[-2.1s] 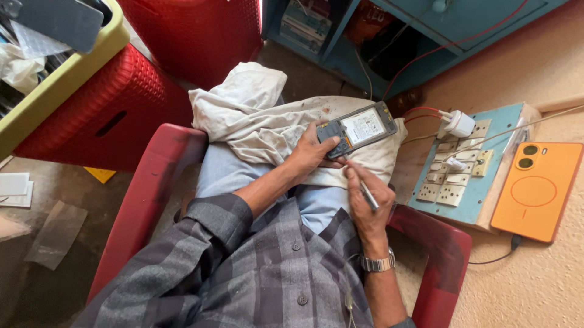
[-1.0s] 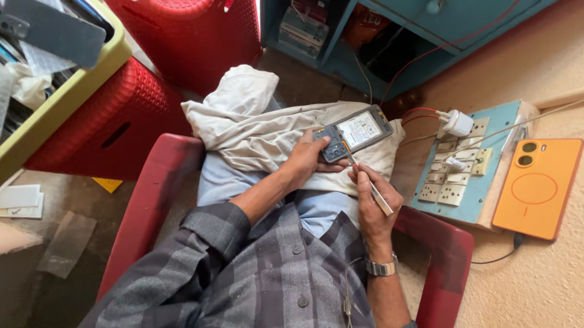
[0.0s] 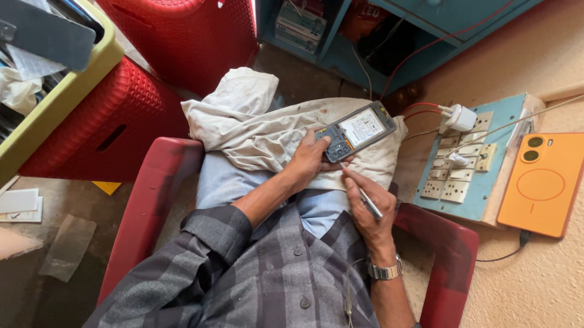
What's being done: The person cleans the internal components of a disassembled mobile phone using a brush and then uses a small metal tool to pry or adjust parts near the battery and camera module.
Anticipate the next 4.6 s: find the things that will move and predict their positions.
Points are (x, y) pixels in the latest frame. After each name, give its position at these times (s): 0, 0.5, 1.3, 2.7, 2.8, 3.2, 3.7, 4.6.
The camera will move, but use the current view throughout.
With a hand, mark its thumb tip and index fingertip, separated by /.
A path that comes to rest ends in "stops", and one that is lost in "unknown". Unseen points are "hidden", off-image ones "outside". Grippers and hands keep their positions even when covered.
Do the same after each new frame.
disassembled black phone: (356, 132) (355, 131) (355, 131) (355, 132) (356, 131) (354, 133) (350, 135) (344, 131)
metal tweezers: (361, 191) (362, 190) (363, 190) (370, 186) (377, 185) (378, 185) (385, 183) (392, 177)
left hand: (327, 136)/(332, 133) (326, 136)/(331, 132) (327, 136)/(330, 131) (329, 135)/(331, 129) (328, 135)/(331, 129) (328, 135)/(331, 127) (325, 135)/(327, 127) (317, 128)/(321, 115)
right hand: (351, 178)/(350, 167) (349, 178)/(349, 168) (350, 177)/(349, 166) (362, 172)/(361, 162) (363, 171)/(363, 160) (368, 170)/(367, 159) (374, 170)/(373, 158) (385, 162)/(384, 154)

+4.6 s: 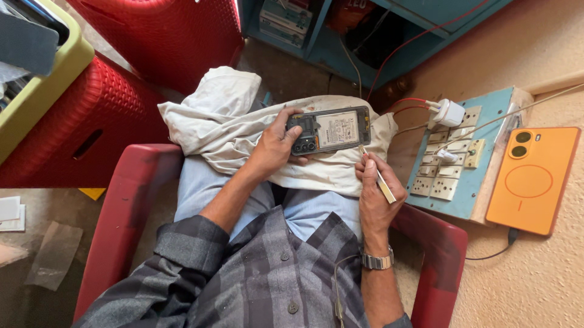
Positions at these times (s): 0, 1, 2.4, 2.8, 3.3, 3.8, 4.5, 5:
metal tweezers: (378, 176) (368, 177) (337, 178) (347, 178) (348, 179) (346, 180) (361, 177) (364, 180)
right hand: (370, 161)/(369, 153) (356, 161)/(354, 152) (332, 165)/(328, 156) (331, 165)/(331, 155) (333, 168)/(333, 157) (332, 171)/(332, 158) (345, 166)/(346, 153) (354, 164)/(357, 152)

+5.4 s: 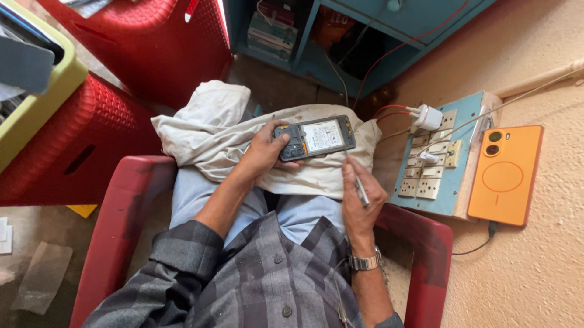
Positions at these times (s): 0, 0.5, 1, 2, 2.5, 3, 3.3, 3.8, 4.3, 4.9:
metal tweezers: (357, 180) (355, 178) (354, 179) (343, 182) (336, 183) (329, 181) (331, 181) (328, 182) (349, 185) (350, 187)
left hand: (287, 135)/(290, 124) (286, 133)/(289, 124) (286, 133)/(289, 123) (286, 134)/(289, 123) (287, 132)/(290, 122) (289, 134)/(290, 121) (288, 135)/(290, 121) (287, 136)/(289, 123) (299, 147)/(300, 135) (302, 146)/(307, 136)
right hand: (346, 166)/(348, 155) (348, 165)/(351, 154) (347, 166)/(348, 154) (331, 171)/(330, 159) (324, 172)/(323, 160) (316, 172)/(316, 160) (316, 172)/(315, 161) (314, 173)/(312, 161) (335, 175)/(333, 164) (337, 174)/(335, 165)

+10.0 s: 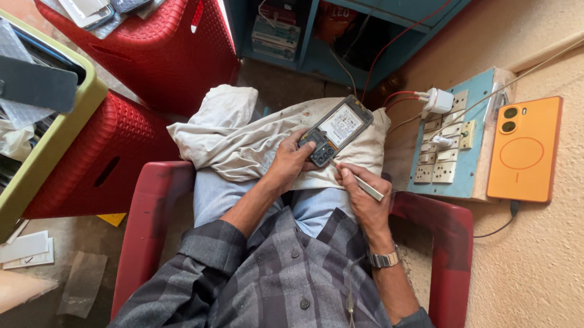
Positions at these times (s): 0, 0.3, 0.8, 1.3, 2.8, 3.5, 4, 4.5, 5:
metal tweezers: (359, 180) (355, 182) (354, 185) (370, 180) (366, 198) (361, 202) (369, 197) stops
left hand: (314, 141)/(318, 131) (314, 142)/(317, 132) (314, 142)/(318, 132) (314, 146)/(319, 143) (328, 160)/(326, 157) stops
right hand: (347, 169)/(343, 161) (340, 173)/(337, 165) (340, 174)/(338, 166) (356, 172)/(352, 163) (355, 186)/(356, 175) stops

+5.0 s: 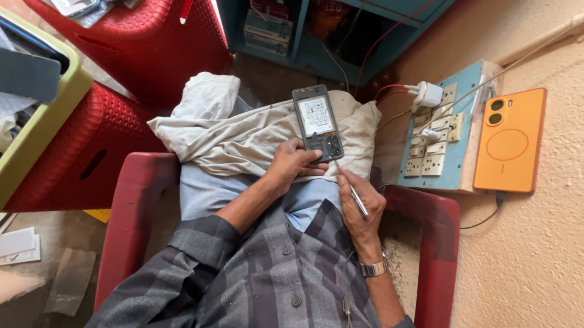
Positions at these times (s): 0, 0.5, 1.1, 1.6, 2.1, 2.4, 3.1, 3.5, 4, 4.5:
disassembled black phone: (318, 124) (318, 124) (319, 127) (315, 128) (317, 130) (308, 140) (304, 144) stops
metal tweezers: (353, 190) (356, 191) (363, 192) (374, 190) (364, 159) (370, 150) (362, 169) (360, 160) (358, 161) (352, 160)
left hand: (317, 150)/(315, 150) (317, 152)/(315, 150) (319, 155)/(317, 151) (322, 159)/(317, 150) (333, 168)/(330, 162) (296, 137)/(311, 138) (298, 147)/(304, 145) stops
right hand: (343, 178)/(343, 167) (346, 179)/(345, 169) (353, 180)/(353, 168) (364, 174)/(361, 163) (353, 148)/(354, 137) (353, 143)/(351, 130) (354, 155)/(354, 145) (351, 148)/(353, 138) (349, 148)/(350, 138) (345, 149)/(347, 136)

